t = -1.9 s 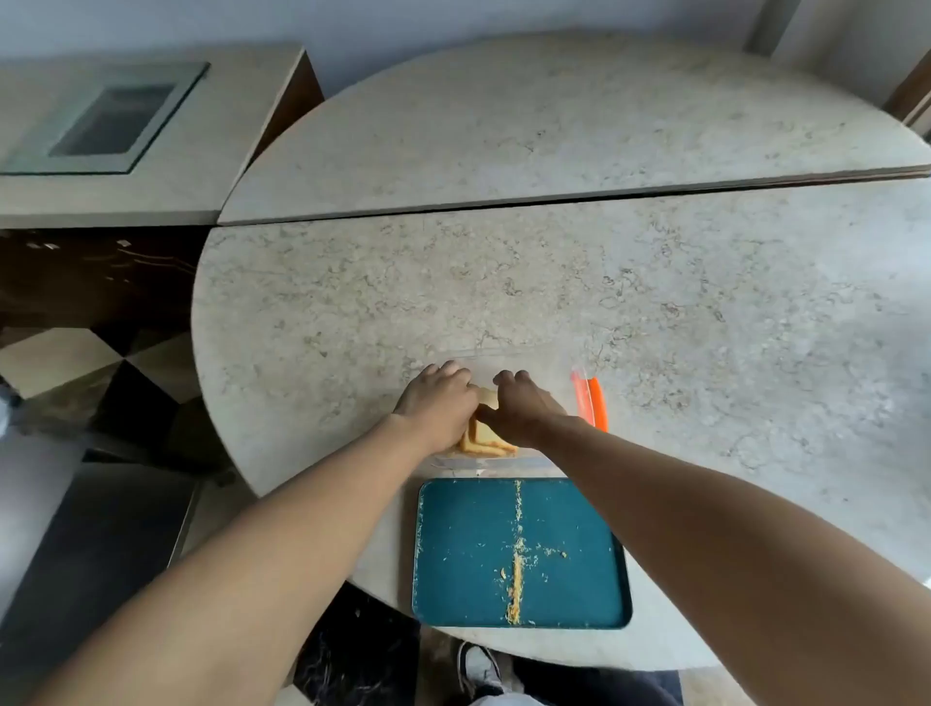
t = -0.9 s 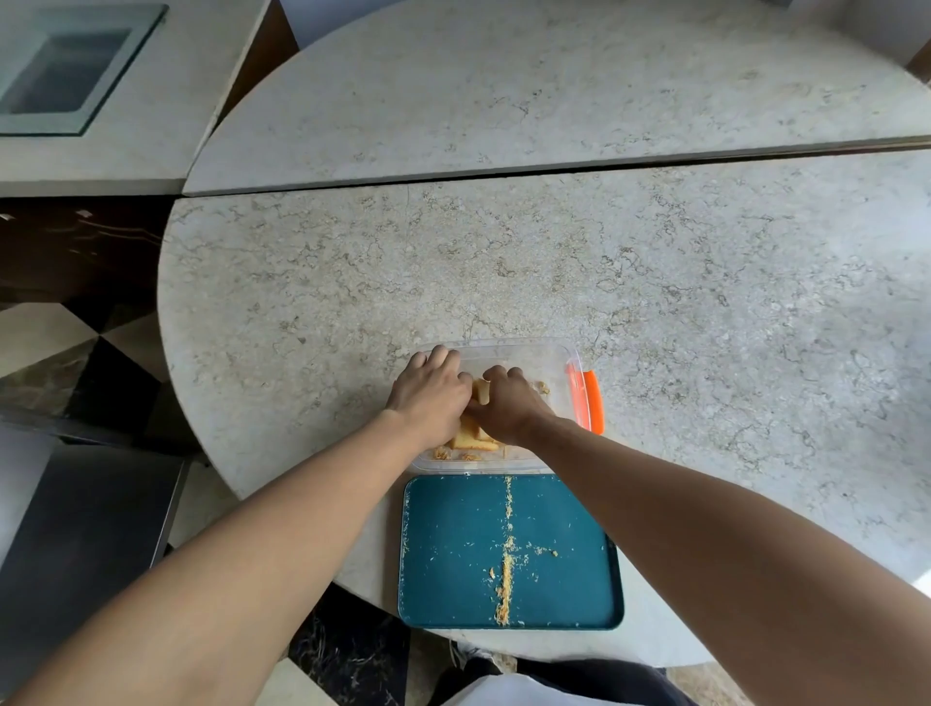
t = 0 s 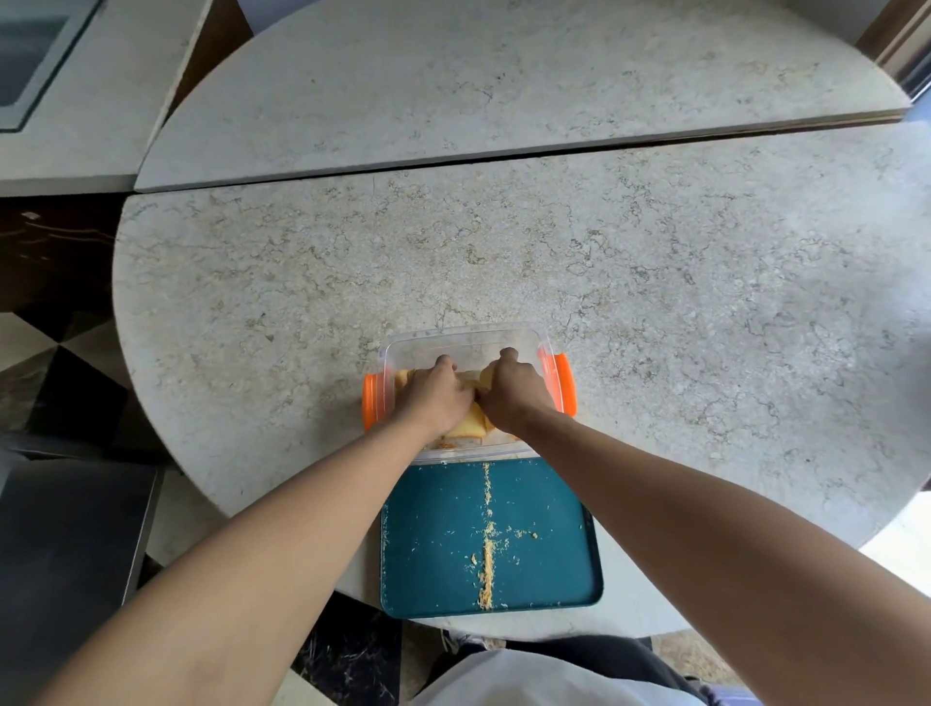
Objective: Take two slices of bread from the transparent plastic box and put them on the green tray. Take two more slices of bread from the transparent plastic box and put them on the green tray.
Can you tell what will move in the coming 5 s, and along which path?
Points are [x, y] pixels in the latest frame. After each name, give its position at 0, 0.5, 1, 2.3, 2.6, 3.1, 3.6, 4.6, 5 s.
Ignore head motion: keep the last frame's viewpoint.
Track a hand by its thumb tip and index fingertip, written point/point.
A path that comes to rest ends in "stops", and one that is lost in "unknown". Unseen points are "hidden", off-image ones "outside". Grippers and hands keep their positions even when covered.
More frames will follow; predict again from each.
pale bread slice: [490, 393] [488, 387] [515, 407] [531, 494] stops
pale bread slice: [463, 408] [452, 404] [405, 411] [438, 503] stops
pale bread slice: hidden hidden [426, 430] [426, 430] [426, 430] [426, 430] [426, 430] [456, 398] [467, 392]
golden-brown bread end slice: hidden hidden hidden [404, 410] [404, 410] [404, 410] [404, 410] [437, 400] [444, 389]
left hand: [468, 386]/[454, 366] [445, 394]/[445, 364] [377, 415]/[373, 378] [420, 491]/[411, 470] [413, 488]/[395, 465] [380, 486]/[389, 478] [397, 407]/[408, 386] [422, 381]/[436, 364] [438, 388]/[430, 348]
right hand: [486, 390]/[505, 365] [497, 389]/[504, 354] [534, 409]/[544, 384] [549, 484]/[555, 468] [556, 482]/[563, 465] [533, 489]/[526, 494] [439, 395]/[436, 389] [446, 377]/[469, 383] [462, 395]/[478, 382]

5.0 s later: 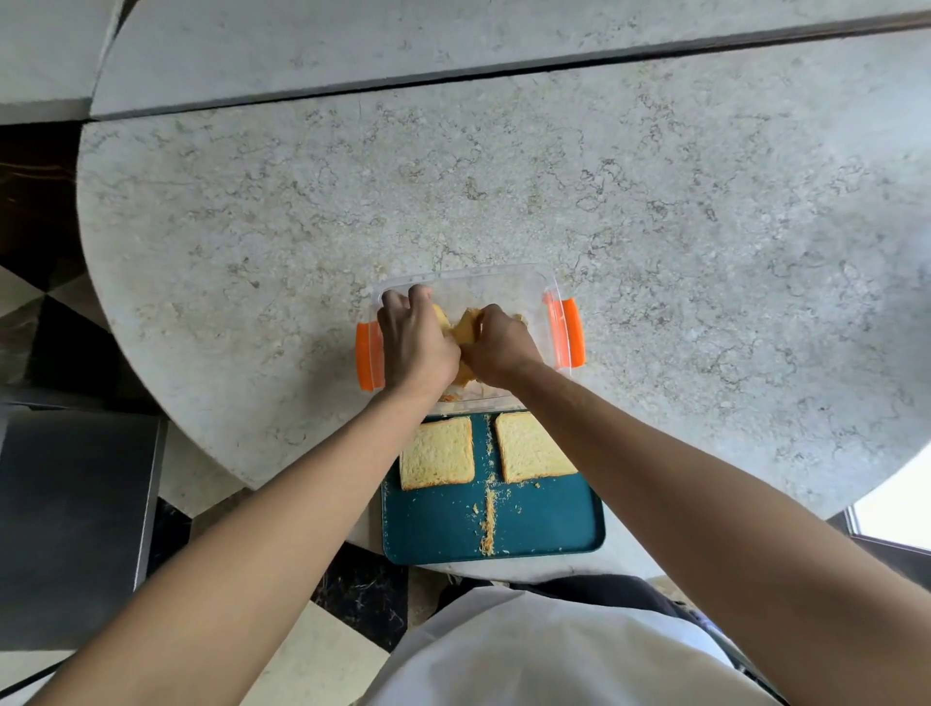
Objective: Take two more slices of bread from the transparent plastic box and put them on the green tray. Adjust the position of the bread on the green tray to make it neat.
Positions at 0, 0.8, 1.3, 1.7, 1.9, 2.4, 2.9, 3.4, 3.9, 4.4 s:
pale bread slice: [467, 342] [478, 330] [540, 440] [541, 512] [542, 519] [543, 520] [542, 520] [534, 539] stops
golden-brown bread end slice: [442, 338] [431, 329] [414, 434] [431, 504] [440, 508] [444, 512] [442, 514] [441, 520] [448, 513] [449, 514]
left hand: [436, 337]/[426, 294] [422, 330]/[416, 291] [380, 451]/[361, 404] [406, 522]/[395, 480] [420, 526]/[408, 488] [420, 517]/[403, 490] [407, 514]/[386, 479] [418, 507]/[396, 452] [437, 531]/[421, 474] [440, 550]/[423, 491]
right hand: [462, 345]/[479, 331] [495, 331]/[503, 332] [565, 436]/[557, 419] [560, 503]/[554, 495] [560, 510]/[557, 504] [570, 503]/[574, 500] [567, 503]/[577, 479] [516, 497]/[537, 448] [519, 533]/[540, 472] [534, 550]/[540, 483]

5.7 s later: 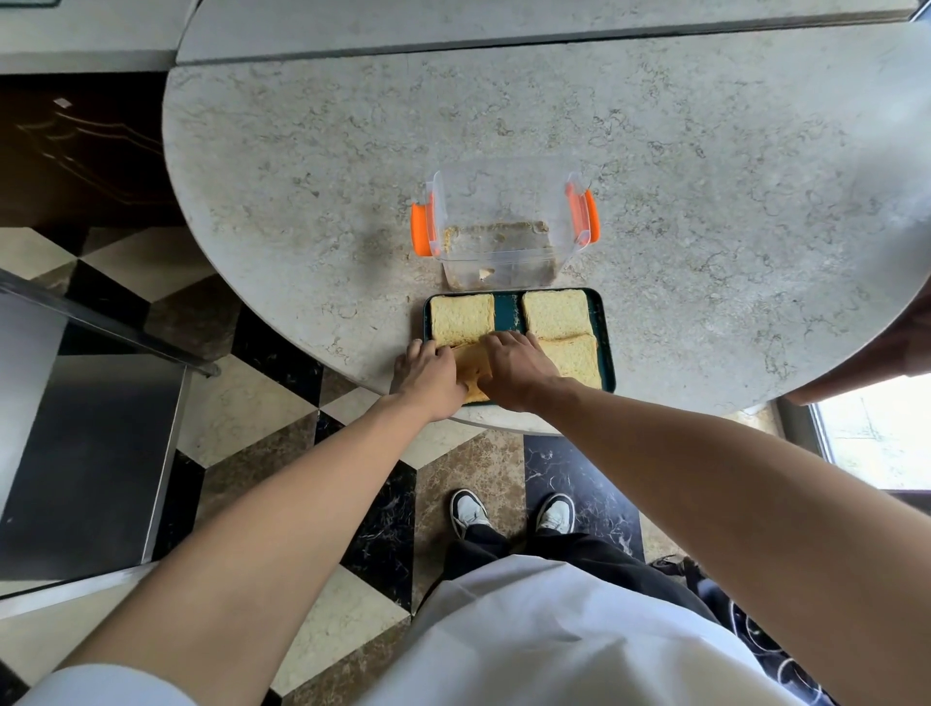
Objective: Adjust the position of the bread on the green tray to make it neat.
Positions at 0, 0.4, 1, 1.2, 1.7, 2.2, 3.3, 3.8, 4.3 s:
left hand: [466, 383]/[445, 354] [462, 378]/[449, 334] [455, 383]/[444, 355] [455, 394]/[446, 364] [455, 393]/[445, 369] [450, 391]/[447, 364] [553, 363]/[549, 324] [555, 364]/[544, 336] [558, 373]/[543, 359]
right hand: [482, 378]/[487, 342] [472, 367]/[484, 329] [482, 368]/[489, 342] [484, 378]/[493, 357] [486, 378]/[494, 360] [487, 369]/[494, 355] [594, 348]/[596, 340] [596, 355]/[601, 334] [596, 366]/[597, 358]

